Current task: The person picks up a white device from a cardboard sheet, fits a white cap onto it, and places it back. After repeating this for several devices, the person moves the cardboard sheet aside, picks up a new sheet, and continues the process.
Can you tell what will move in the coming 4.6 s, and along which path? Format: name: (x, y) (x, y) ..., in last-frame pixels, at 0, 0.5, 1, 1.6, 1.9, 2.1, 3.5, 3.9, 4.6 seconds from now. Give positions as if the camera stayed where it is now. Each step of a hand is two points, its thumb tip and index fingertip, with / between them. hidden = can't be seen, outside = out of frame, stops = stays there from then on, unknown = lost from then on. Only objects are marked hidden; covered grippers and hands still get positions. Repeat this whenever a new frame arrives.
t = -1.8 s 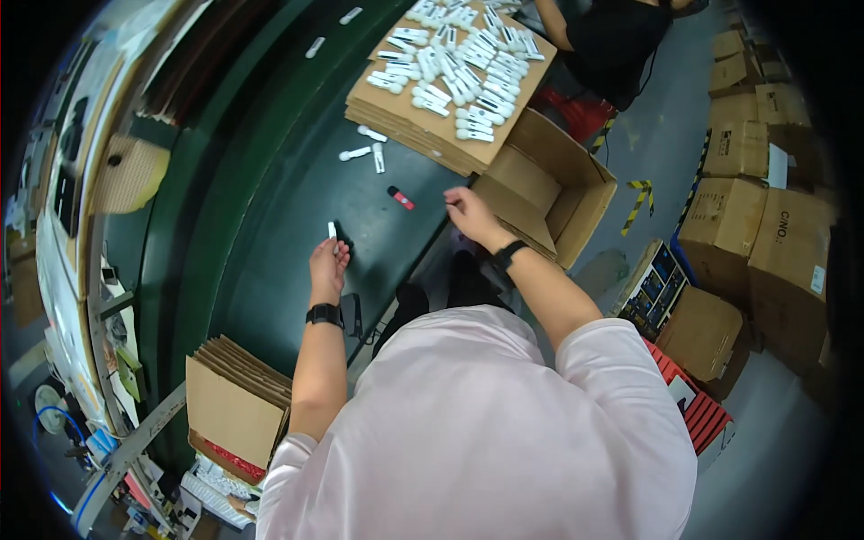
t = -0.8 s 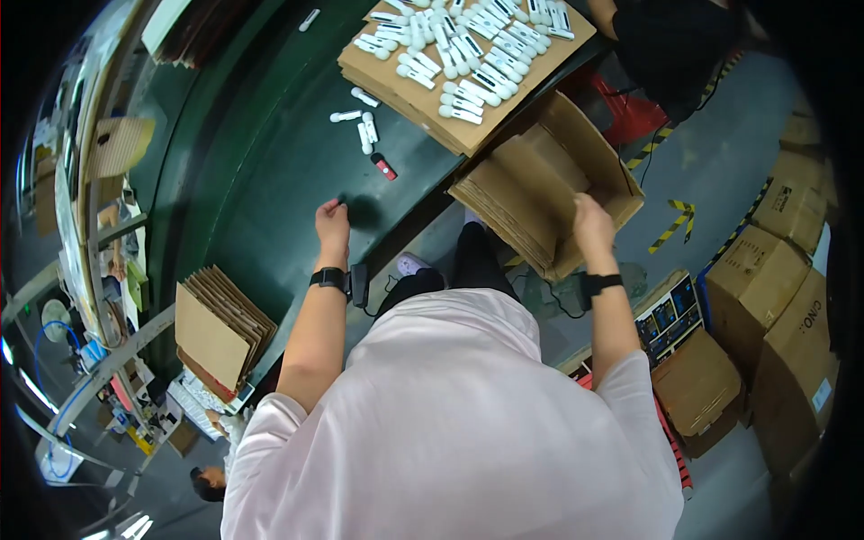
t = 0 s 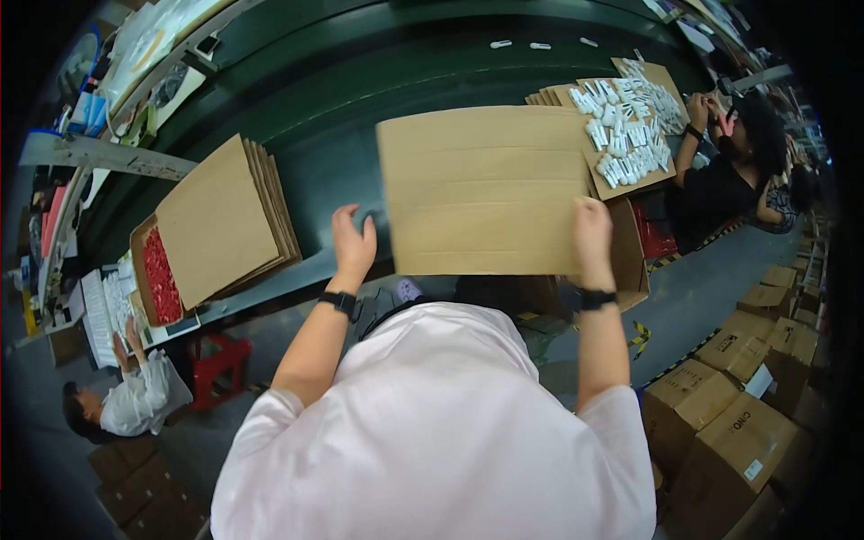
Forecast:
flat brown cardboard sheet: (486, 192) (406, 172) (403, 180) (405, 173) stops
white round-headed device: (512, 124) (512, 124) (510, 127) (460, 122) (405, 110) (379, 114) (354, 115) (364, 116) (367, 112)
left hand: (372, 221)/(360, 207) (385, 241)/(377, 204) (387, 250)/(379, 209) (388, 180)/(373, 155) (394, 150)/(389, 118) (371, 150)/(361, 121) (351, 123)/(355, 108) (360, 122)/(362, 107) (362, 125)/(360, 102)
right hand: (580, 204)/(580, 203) (481, 157)/(486, 153) (512, 135)/(515, 127) (462, 138)/(461, 127) (419, 140)/(411, 119) (419, 142)/(412, 117) (385, 110)/(365, 157) (390, 111)/(371, 158) (398, 100)/(370, 141)

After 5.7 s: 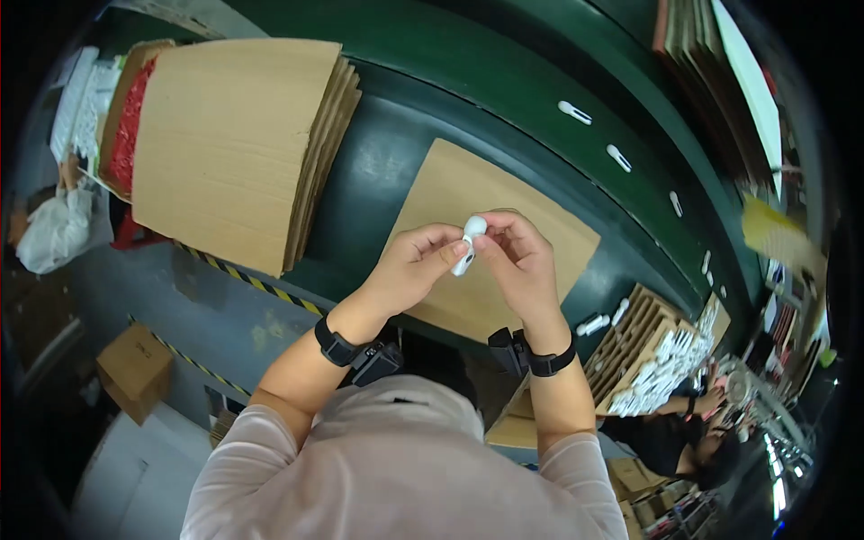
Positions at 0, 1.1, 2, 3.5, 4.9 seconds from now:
white round-headed device: (468, 246) (465, 170) stops
white round-headed device: (575, 112) (575, 112) (494, 283) (496, 197) (492, 181)
white round-headed device: (618, 158) (618, 158) (618, 158) (618, 158) (518, 104)
left hand: (464, 244)/(471, 237) (440, 237)/(440, 223) (477, 264)/(481, 229) (464, 266)/(471, 226) (467, 265)/(473, 216)
right hand: (474, 240)/(474, 219) (527, 114)/(536, 103) (491, 264)/(503, 238) (489, 180)/(496, 169) (520, 121)/(520, 105)

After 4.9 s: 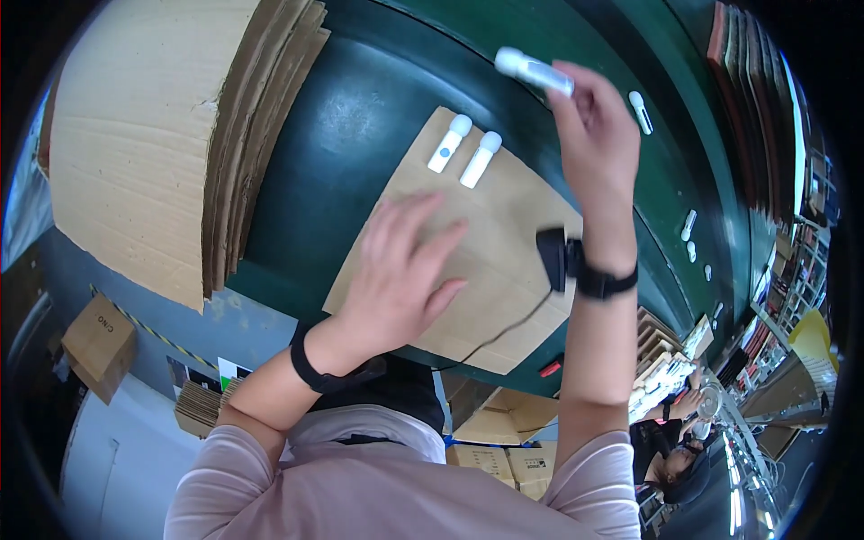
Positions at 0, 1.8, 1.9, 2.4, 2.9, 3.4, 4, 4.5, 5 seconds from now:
white round-headed device: (535, 72) (522, 214) (523, 208) (535, 190) stops
white round-headed device: (640, 112) (640, 112) (640, 112) (640, 112) (587, 30) (581, 285) (606, 310) (606, 294) (605, 248)
left hand: (450, 286)/(466, 224) (486, 243)/(497, 229) (483, 237)/(490, 220) (489, 238)/(490, 222) (479, 239)/(488, 225) (531, 288)/(551, 245) (563, 309)/(571, 279) (546, 269)/(566, 259) (532, 270)/(531, 247)
right hand: (552, 96)/(556, 74) (532, 215)/(534, 193) (533, 206)/(536, 186) (557, 164)/(564, 150) (585, 47)/(602, 32) (558, 286)/(566, 256) (561, 311)/(584, 284) (573, 292)/(588, 271) (581, 221)/(586, 206)

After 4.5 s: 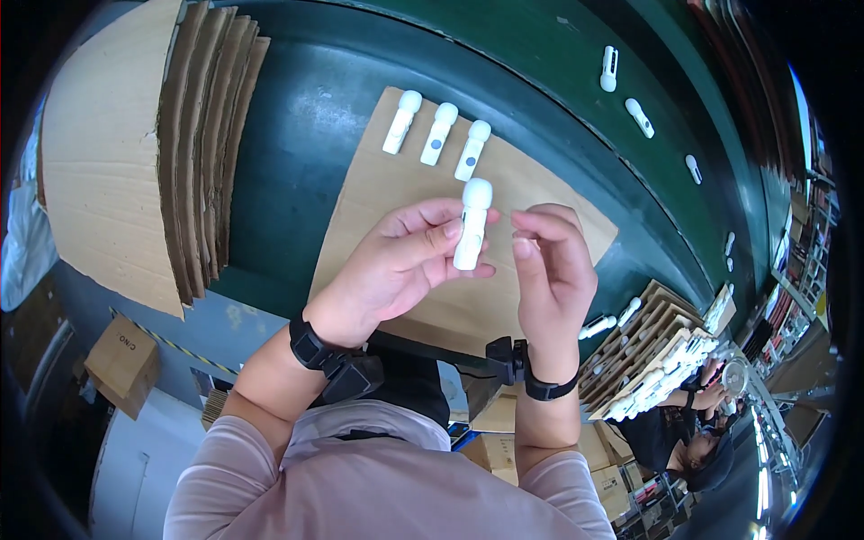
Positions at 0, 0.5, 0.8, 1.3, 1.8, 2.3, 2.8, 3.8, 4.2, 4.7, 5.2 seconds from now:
white round-headed device: (473, 224) (516, 180) (522, 165) (511, 161) (511, 161) (511, 161) (511, 161) (511, 161) (507, 162) (497, 178) (493, 167)
white round-headed device: (609, 67) (609, 67) (609, 67) (570, 25) (529, 189) (517, 253) (508, 256) (529, 186) (529, 185) (526, 182) (517, 180)
white round-headed device: (693, 169) (693, 169) (693, 169) (693, 169) (693, 169) (693, 169) (693, 169) (693, 169) (693, 169) (693, 169) (631, 79)
left hand: (453, 222)/(487, 209) (467, 232)/(471, 209) (464, 231)/(470, 207) (468, 241)/(473, 222) (475, 252)/(476, 227) (486, 260)/(486, 234) (478, 269)/(489, 236) (458, 246)/(463, 210) (482, 205)/(506, 158) (483, 175)/(530, 138) (483, 170)/(525, 130)
right hand: (504, 248)/(516, 219) (523, 169)/(527, 152) (528, 147)/(533, 135) (566, 41)/(588, 39) (544, 216)/(551, 190) (521, 275)/(536, 247) (500, 271)/(518, 237) (542, 178)/(545, 162) (535, 190)/(548, 157) (518, 212)/(540, 160) (515, 212)/(540, 156)

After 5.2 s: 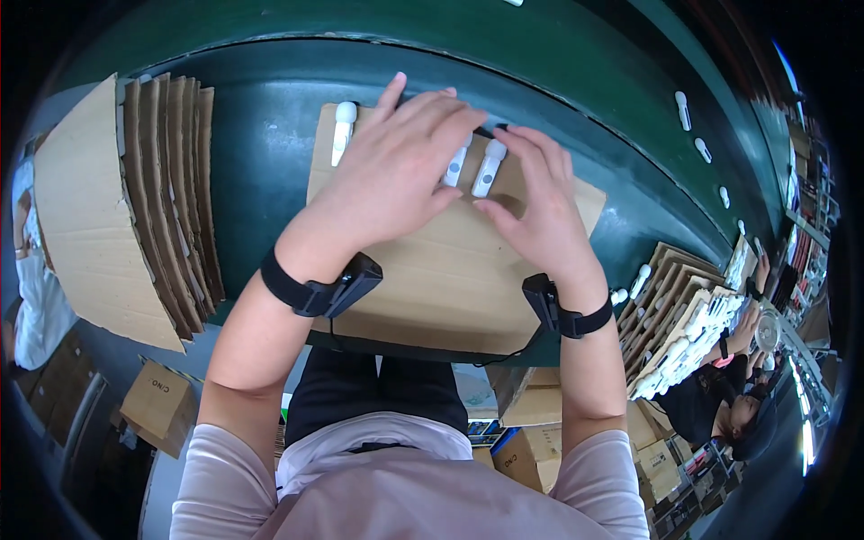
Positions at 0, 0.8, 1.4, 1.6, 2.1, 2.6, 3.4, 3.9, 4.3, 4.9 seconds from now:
white round-headed device: (458, 159) (479, 160) stops
white round-headed device: (489, 167) (511, 173) stops
white round-headed device: hidden hidden (391, 251) (464, 298) (480, 308) (481, 277) (514, 280) (529, 298) (538, 306) (545, 298)
white round-headed device: outside outside (546, 286) (541, 312) (535, 318) (552, 249) (551, 191) stops
left hand: (447, 165)/(477, 113) outside (443, 261)/(430, 222) (490, 305)/(484, 266) (496, 313)/(501, 289) (481, 284)/(482, 251) (496, 282)/(517, 263) (506, 303)/(520, 275) (512, 312)/(528, 279) (525, 302)/(541, 266)
right hand: (493, 200)/(503, 137) (485, 16)/outside (517, 290)/(536, 255) (513, 315)/(533, 288) (517, 322)/(541, 297) (540, 244)/(547, 217) (560, 183)/(568, 166) (533, 305)/(539, 274) (531, 309)/(545, 278) (533, 301)/(544, 281)

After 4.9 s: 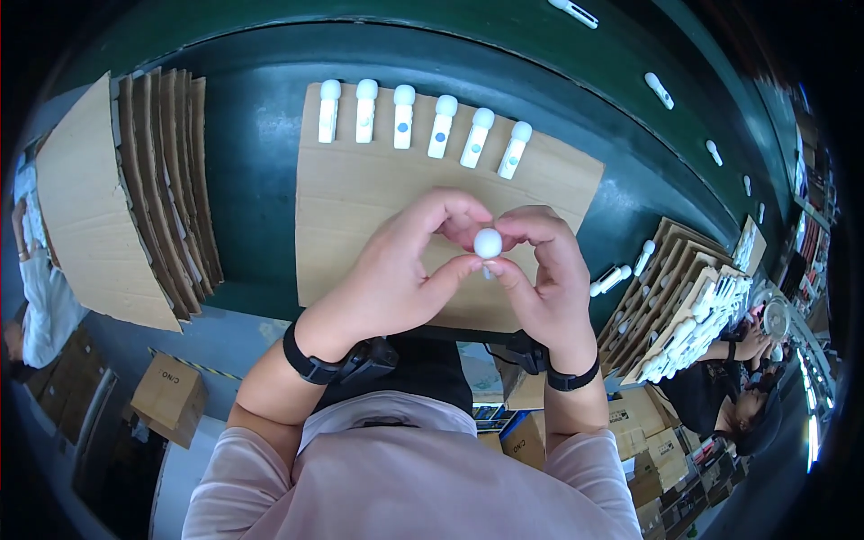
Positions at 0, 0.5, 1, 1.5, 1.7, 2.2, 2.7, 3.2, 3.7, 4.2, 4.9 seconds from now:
white round-headed device: (487, 248) (546, 170) (543, 157) (535, 157) stops
white round-headed device: (574, 11) (574, 11) (574, 11) outside outside (384, 50) (373, 244) (406, 262) (431, 244) (437, 236) (464, 246)
white round-headed device: (659, 90) (659, 90) (659, 90) outside outside (523, 63) (517, 275) (501, 290) (538, 222) (562, 167) (557, 165)
left hand: (480, 261)/(490, 219) (485, 236)/(484, 201) (403, 143)/(400, 100) outside outside outside (427, 260)/(425, 227) (456, 280)/(463, 257) (449, 260)/(453, 232) (441, 246)/(442, 229) (462, 259)/(473, 227)
right hand: (487, 260)/(495, 236) (552, 163)/(558, 147) (562, 133)/(570, 116) outside outside (518, 112)/(531, 86) (484, 277)/(502, 246) (478, 288)/(498, 260) (521, 233)/(537, 217) (550, 174)/(568, 174) (477, 267)/(483, 238)

